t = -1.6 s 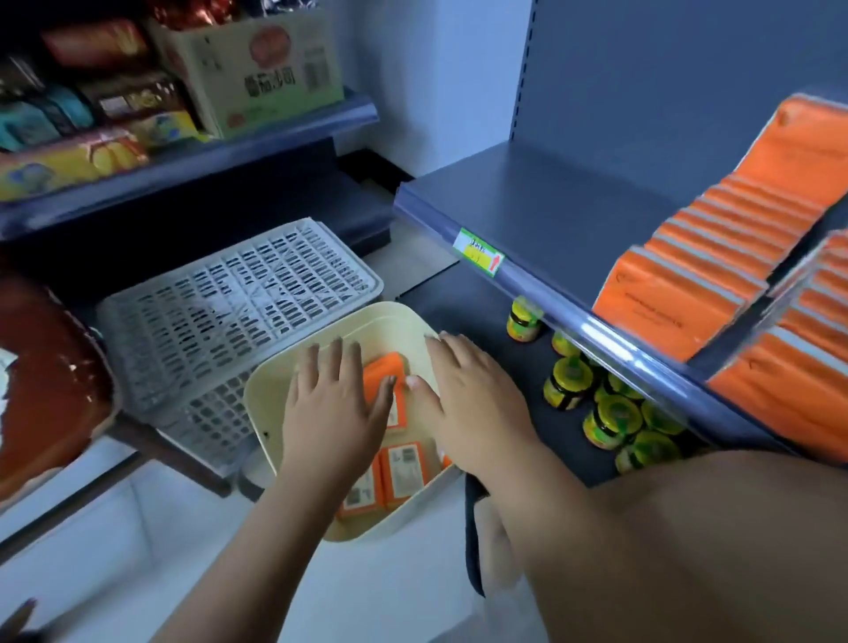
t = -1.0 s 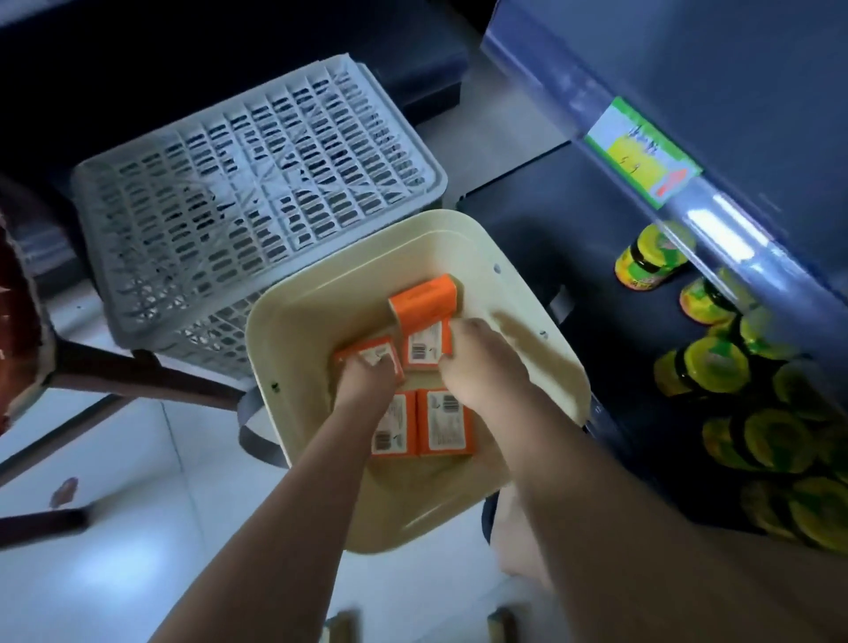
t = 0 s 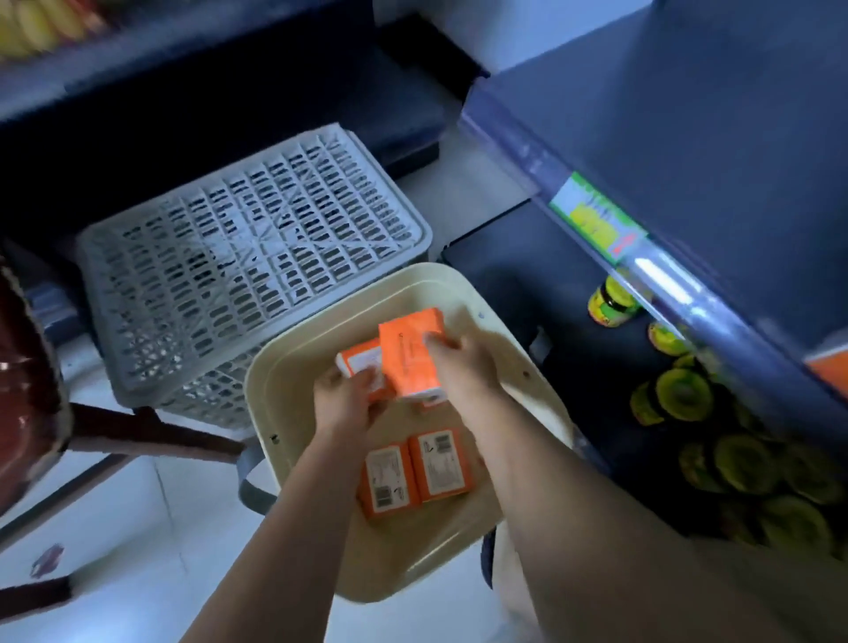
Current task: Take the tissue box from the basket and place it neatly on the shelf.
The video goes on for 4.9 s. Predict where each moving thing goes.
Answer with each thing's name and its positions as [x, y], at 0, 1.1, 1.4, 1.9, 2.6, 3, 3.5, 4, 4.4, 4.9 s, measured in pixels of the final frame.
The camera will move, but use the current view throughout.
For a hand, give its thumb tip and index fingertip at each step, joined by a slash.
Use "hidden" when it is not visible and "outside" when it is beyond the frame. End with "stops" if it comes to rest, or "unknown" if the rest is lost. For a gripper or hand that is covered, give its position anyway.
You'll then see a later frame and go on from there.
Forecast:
orange tissue pack: [363, 369] outside outside outside outside outside outside outside outside outside

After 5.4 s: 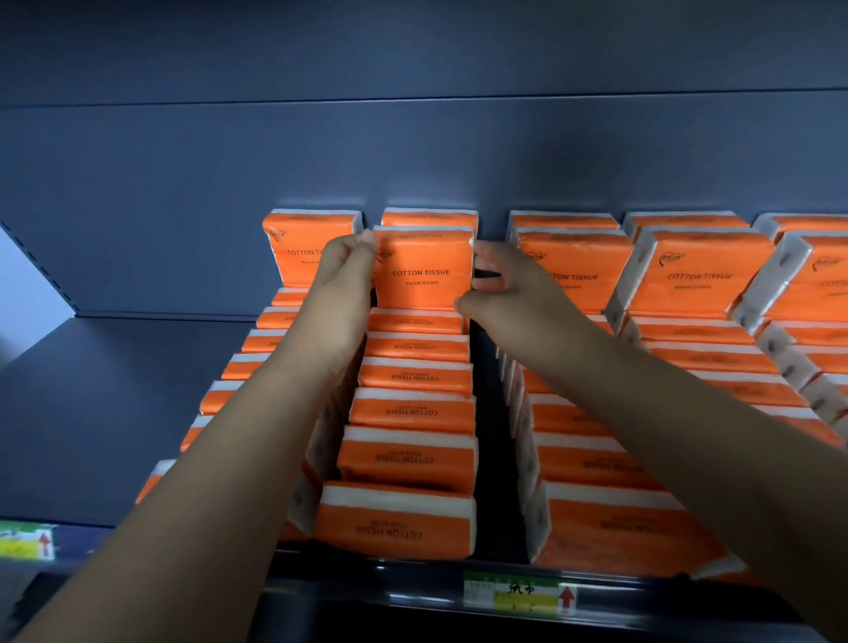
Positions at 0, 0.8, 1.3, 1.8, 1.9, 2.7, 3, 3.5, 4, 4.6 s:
left hand: [371, 226]/[387, 242] [366, 221]/[389, 249] [379, 262]/[363, 245] outside outside outside unknown
right hand: [463, 301]/[454, 246] [464, 307]/[454, 284] [440, 297]/[444, 254] outside outside outside unknown

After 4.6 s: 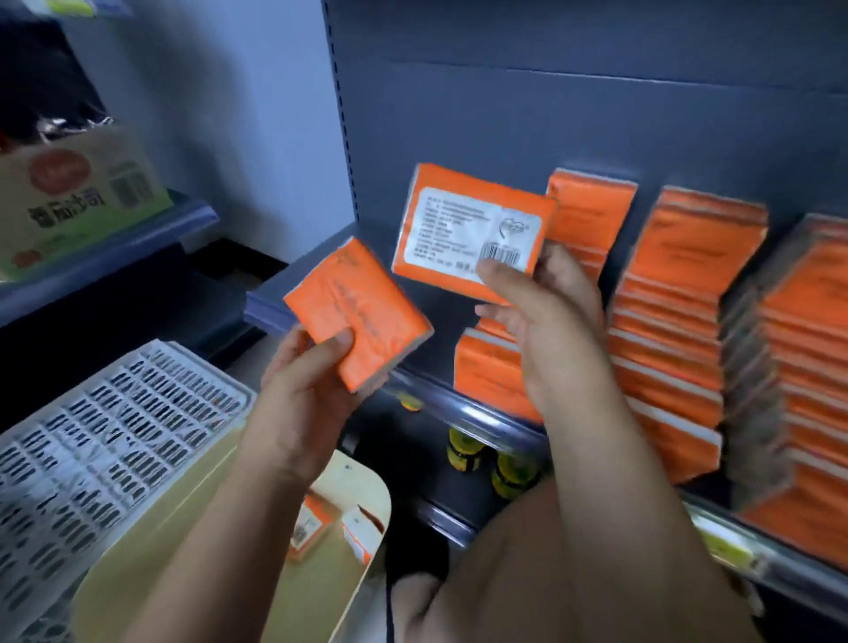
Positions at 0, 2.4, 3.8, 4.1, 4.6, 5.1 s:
orange tissue pack: [358, 316] [577, 219] [585, 194] stops
orange tissue pack: [473, 235] [678, 233] [570, 230] stops
left hand: [357, 341]/[352, 308] [564, 229]/[548, 204] [528, 238]/[534, 225] [529, 225]/[513, 211] [536, 234]/[524, 217] [528, 252]/[529, 231]
right hand: [483, 268]/[497, 244] [668, 254]/[736, 235] [592, 246]/[609, 205] [579, 240]/[623, 205] [571, 252]/[615, 213] [563, 254]/[609, 209]

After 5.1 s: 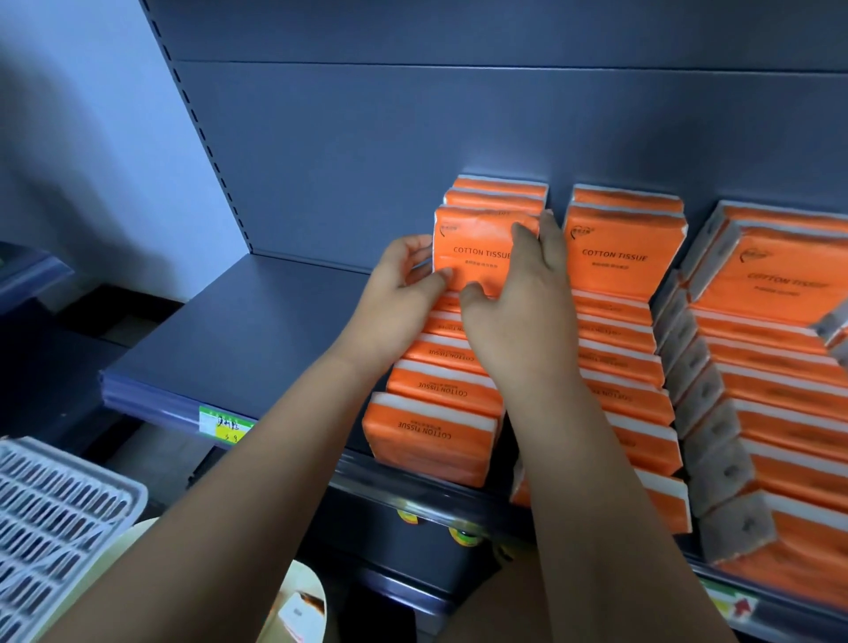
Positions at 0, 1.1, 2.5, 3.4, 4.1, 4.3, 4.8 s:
orange tissue pack: [257, 609] [257, 609] [132, 637] [241, 340] [604, 231] [610, 229] [584, 250]
orange tissue pack: [301, 618] [301, 618] outside [379, 332] [721, 296] [731, 275] [790, 275]
left hand: [439, 279]/[437, 253] [92, 637]/[41, 617] outside [114, 392]/[146, 373] [603, 168]/[682, 194] [620, 188]/[716, 224] [604, 234]/[625, 208]
right hand: [477, 280]/[520, 221] [109, 581]/[131, 520] [182, 635]/[175, 592] [407, 413]/[450, 285] [794, 301]/[723, 299] [737, 298]/[734, 272] [810, 239]/[806, 237]

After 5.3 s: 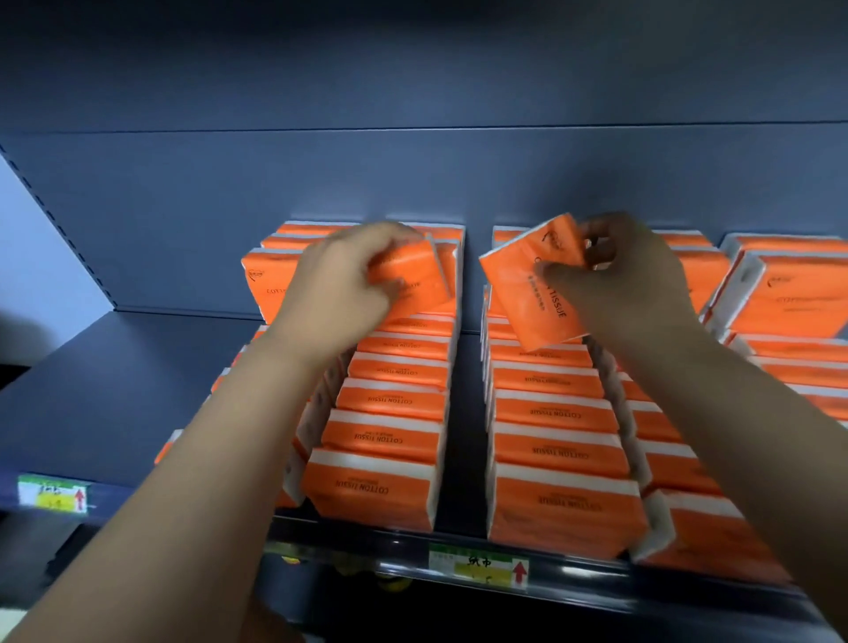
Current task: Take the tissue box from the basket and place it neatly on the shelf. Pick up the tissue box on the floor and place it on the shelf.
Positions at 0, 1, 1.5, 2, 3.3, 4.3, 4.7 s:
orange tissue pack: [408, 277] [420, 295] [401, 294] stops
orange tissue pack: [537, 282] [539, 295] [550, 287] [548, 304] [516, 297] stops
left hand: [395, 289]/[419, 238] [403, 293]/[434, 247] [506, 320]/[509, 256] [514, 322]/[512, 270] [688, 348]/[642, 276] unknown
right hand: [547, 254]/[573, 230] [543, 296]/[538, 250] [567, 286]/[584, 238] [591, 292]/[614, 250] [777, 376]/[789, 314] unknown

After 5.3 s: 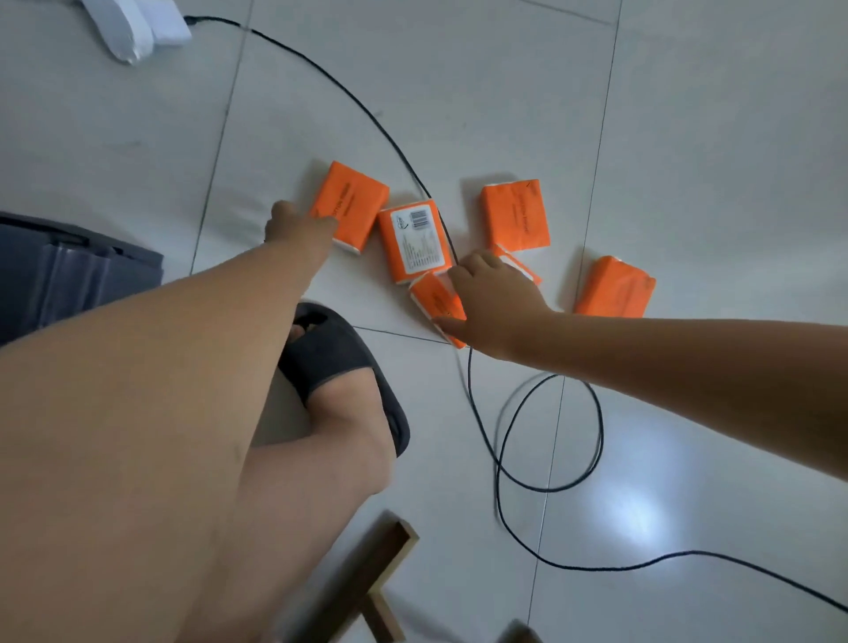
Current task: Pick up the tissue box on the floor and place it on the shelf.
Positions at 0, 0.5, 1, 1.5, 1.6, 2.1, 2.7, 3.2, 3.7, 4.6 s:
orange tissue pack: [350, 206] [342, 200] [275, 183] hidden hidden hidden hidden hidden hidden hidden
orange tissue pack: [437, 306] [421, 291] [382, 201] hidden hidden hidden hidden hidden hidden hidden
left hand: [327, 222]/[298, 213] [346, 218]/[318, 231] [274, 203]/[252, 184] unknown
right hand: [437, 319]/[458, 284] [428, 296]/[442, 293] [403, 182]/[404, 188] unknown

